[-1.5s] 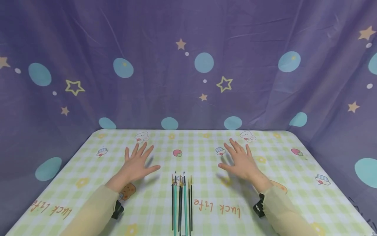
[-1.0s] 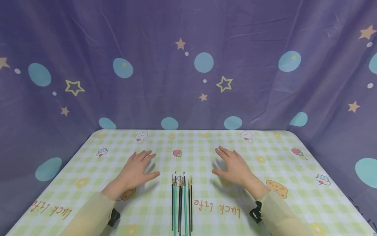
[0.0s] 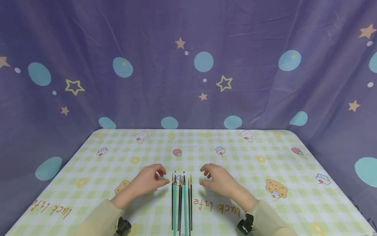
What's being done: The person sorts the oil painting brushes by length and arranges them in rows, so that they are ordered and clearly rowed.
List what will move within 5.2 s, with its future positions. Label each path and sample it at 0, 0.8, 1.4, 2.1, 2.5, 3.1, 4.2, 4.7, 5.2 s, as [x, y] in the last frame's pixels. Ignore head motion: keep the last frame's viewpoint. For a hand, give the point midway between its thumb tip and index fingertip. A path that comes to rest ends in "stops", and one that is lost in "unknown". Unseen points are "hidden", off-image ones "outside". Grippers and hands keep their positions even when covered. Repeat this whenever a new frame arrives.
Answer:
short thin black paintbrush: [191, 203] [191, 203] [192, 203] [197, 204] [200, 198] [209, 178] [215, 156] [214, 154] [214, 153]
left hand: [163, 178] [169, 182] stops
right hand: [196, 176] [188, 187] [186, 187] [187, 189] [190, 184] [199, 169] [210, 147] stops

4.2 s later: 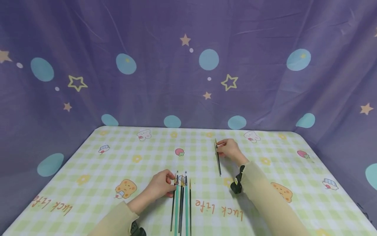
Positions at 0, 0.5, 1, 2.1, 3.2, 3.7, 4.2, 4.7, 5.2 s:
right hand: [213, 148] [212, 145] [212, 145] [210, 148] [190, 177] [186, 187] [185, 193] stops

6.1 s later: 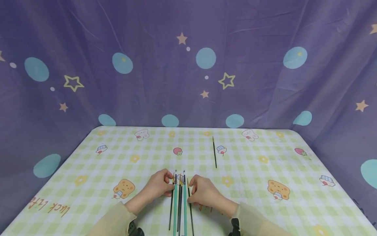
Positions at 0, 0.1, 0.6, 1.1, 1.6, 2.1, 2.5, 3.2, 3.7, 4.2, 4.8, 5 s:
thin black paintbrush: [191, 208] [192, 209] [195, 208] [197, 202] [203, 185] [211, 170] [216, 163] [217, 154] stops
right hand: [185, 194] [185, 194] [185, 195] [188, 189] [196, 174] [205, 160] [211, 153] [213, 146] [213, 146] [213, 145] [214, 146] [212, 150]

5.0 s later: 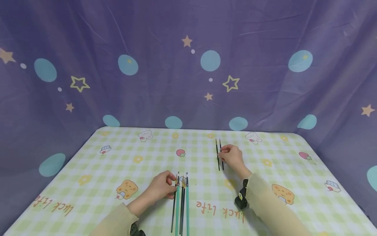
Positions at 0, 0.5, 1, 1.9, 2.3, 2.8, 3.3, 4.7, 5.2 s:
long teal paintbrush: [188, 206] [188, 206] [188, 206] [188, 207] [195, 207] [195, 206] [204, 203] [226, 207] [226, 207]
right hand: [215, 152] [203, 165] [190, 182] [184, 194] [185, 193] [187, 192] [197, 190] [218, 194] [217, 190]

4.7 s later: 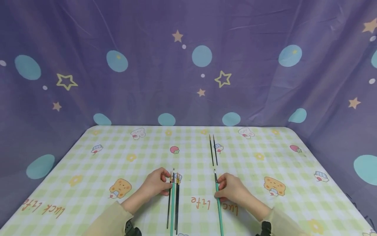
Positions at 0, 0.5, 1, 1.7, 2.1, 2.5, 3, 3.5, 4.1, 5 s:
long teal paintbrush: [219, 203] [218, 204] [216, 195] stops
black paintbrush with gold ferrule: [177, 206] [177, 206] [177, 206] [177, 206] [178, 206] [178, 207] [180, 207] [181, 207] [183, 207] [205, 181]
right hand: [212, 189] [211, 186] [194, 182] [176, 187] [174, 188] [174, 188] [175, 189] [175, 190] [174, 191] [197, 166]

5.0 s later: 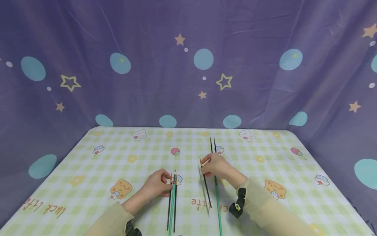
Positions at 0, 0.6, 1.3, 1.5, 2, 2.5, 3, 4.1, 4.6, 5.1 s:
black paintbrush with gold ferrule: [206, 183] [218, 162] [220, 153] stops
right hand: [197, 168] [213, 150] [215, 144] [215, 143] [216, 143] [216, 143] [215, 143] [189, 170] [176, 184] [172, 191]

